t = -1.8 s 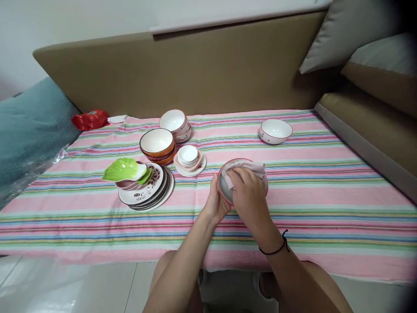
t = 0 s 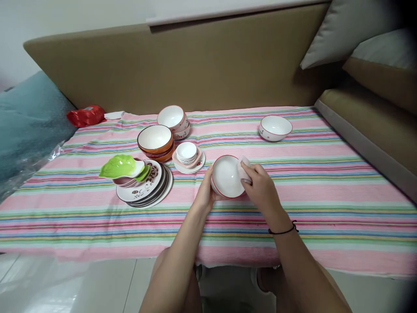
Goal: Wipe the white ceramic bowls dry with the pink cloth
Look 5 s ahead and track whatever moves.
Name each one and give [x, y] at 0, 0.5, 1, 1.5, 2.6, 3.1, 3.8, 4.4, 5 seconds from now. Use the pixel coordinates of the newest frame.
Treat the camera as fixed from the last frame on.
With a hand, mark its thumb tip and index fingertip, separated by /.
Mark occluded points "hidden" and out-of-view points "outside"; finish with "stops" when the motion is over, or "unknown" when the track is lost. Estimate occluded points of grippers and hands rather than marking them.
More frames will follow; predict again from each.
white ceramic bowl with red rim: [228, 177] [229, 178] [227, 174] [232, 179] [240, 197] [243, 167] [238, 167] [246, 176] [234, 167]
pink cloth: [244, 170] [237, 202] [272, 163] [244, 163] [248, 181] [259, 161] [255, 159] [256, 163] [253, 173]
left hand: [213, 165]/[222, 164] [217, 167]/[221, 167] [203, 162]/[220, 161] [212, 166]/[227, 166] [218, 172]/[237, 181] [231, 176]/[230, 172] [217, 170]/[225, 168] [215, 168]/[239, 178] [210, 163]/[225, 158]
right hand: [246, 179]/[240, 162] [232, 190]/[236, 201] [293, 155]/[279, 151] [245, 171]/[236, 160] [248, 176]/[237, 179] [261, 166]/[253, 159] [261, 168]/[252, 159] [262, 166]/[254, 162] [258, 170]/[247, 165]

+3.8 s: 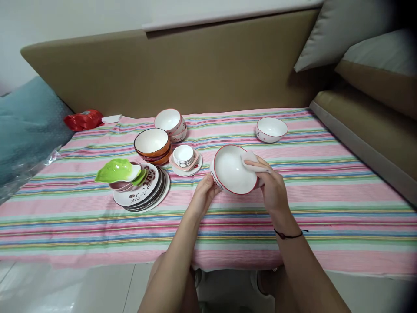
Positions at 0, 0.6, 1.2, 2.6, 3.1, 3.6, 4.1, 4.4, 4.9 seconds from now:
white ceramic bowl with red rim: [234, 170] [242, 179] [230, 170] [225, 180] [235, 182] [230, 175] [226, 180] [232, 193] [240, 211]
pink cloth: [250, 162] [252, 165] [248, 176] [240, 177] [245, 169] [246, 188] [240, 177] [243, 174] [245, 184]
left hand: [212, 174]/[221, 171] [211, 171]/[235, 180] [206, 167]/[221, 161] [214, 176]/[218, 184] [218, 173]/[224, 195] [212, 171]/[212, 160] [208, 173]/[213, 163] [211, 171]/[227, 172] [231, 182]/[242, 192]
right hand: [256, 171]/[247, 162] [257, 168]/[249, 165] [253, 172]/[242, 168] [244, 176]/[235, 173] [249, 172]/[242, 169] [247, 176]/[240, 173] [244, 177]/[235, 174] [248, 177]/[238, 177] [250, 184]/[239, 190]

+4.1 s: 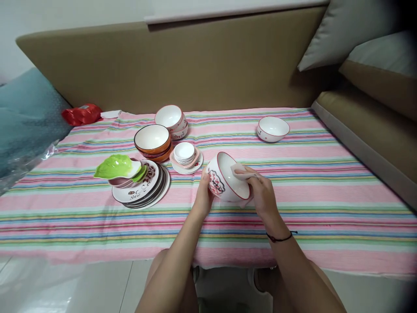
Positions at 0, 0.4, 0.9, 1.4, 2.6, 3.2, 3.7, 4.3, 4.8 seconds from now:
white ceramic bowl with red rim: [227, 178] [233, 191] [241, 209] hidden [203, 175] [206, 174] [209, 174] [228, 178] [226, 178]
pink cloth: [241, 176] [246, 172] [249, 183] [268, 183] [246, 184] [241, 190] [242, 194] stops
left hand: [209, 171]/[215, 161] [212, 168]/[228, 170] [232, 180]/[243, 190] unknown
right hand: [245, 176]/[236, 172] [250, 176]/[239, 175] [251, 183]/[241, 189] [276, 167]/[271, 167] [241, 195]/[241, 200] [238, 180]/[238, 175] [229, 185]/[230, 174] [246, 172]/[228, 170] [244, 170]/[240, 163]

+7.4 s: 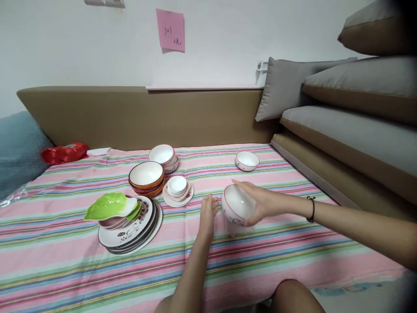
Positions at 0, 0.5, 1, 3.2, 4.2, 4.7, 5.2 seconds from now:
white ceramic bowl with red rim: [237, 205] [250, 154] [248, 156] [249, 157] stops
left hand: [213, 195]/[215, 196] [226, 208]/[226, 202] [227, 215]/[231, 214] [224, 212]/[229, 213] [224, 212]/[228, 212] [220, 216]/[223, 215] [201, 205]/[205, 203]
right hand: [247, 223]/[232, 180] [246, 158]/[254, 137] [242, 159]/[253, 140] [243, 161]/[252, 146] unknown

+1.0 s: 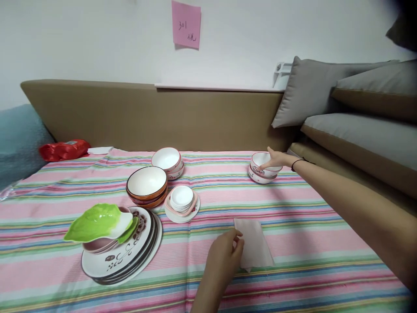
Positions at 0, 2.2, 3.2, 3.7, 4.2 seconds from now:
left hand: [242, 239]/[246, 237] [237, 234]/[242, 235] [237, 234]/[241, 234] [232, 238]/[234, 236] [209, 224]/[214, 220]

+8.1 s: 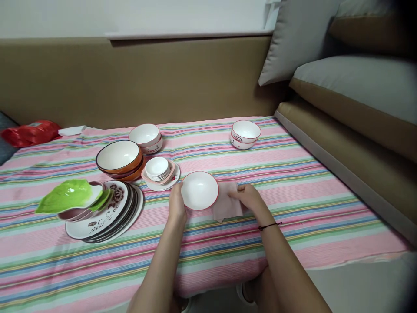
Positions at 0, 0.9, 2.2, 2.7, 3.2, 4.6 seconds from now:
pink cloth: [227, 202] [240, 190] [227, 177] [231, 178] [232, 179] [218, 179]
white ceramic bowl with red rim: [199, 191] [210, 192] [214, 195] [215, 196] [216, 199] [206, 189]
left hand: [181, 181]/[184, 181] [194, 181]/[197, 179] [197, 181]/[205, 177] [198, 180]/[205, 176] [202, 183]/[205, 182] [215, 190]/[197, 173]
right hand: [229, 194]/[237, 197] [243, 180]/[237, 177] [226, 172]/[220, 178] [230, 172]/[222, 176] [234, 171]/[225, 177] [217, 182]/[211, 170]

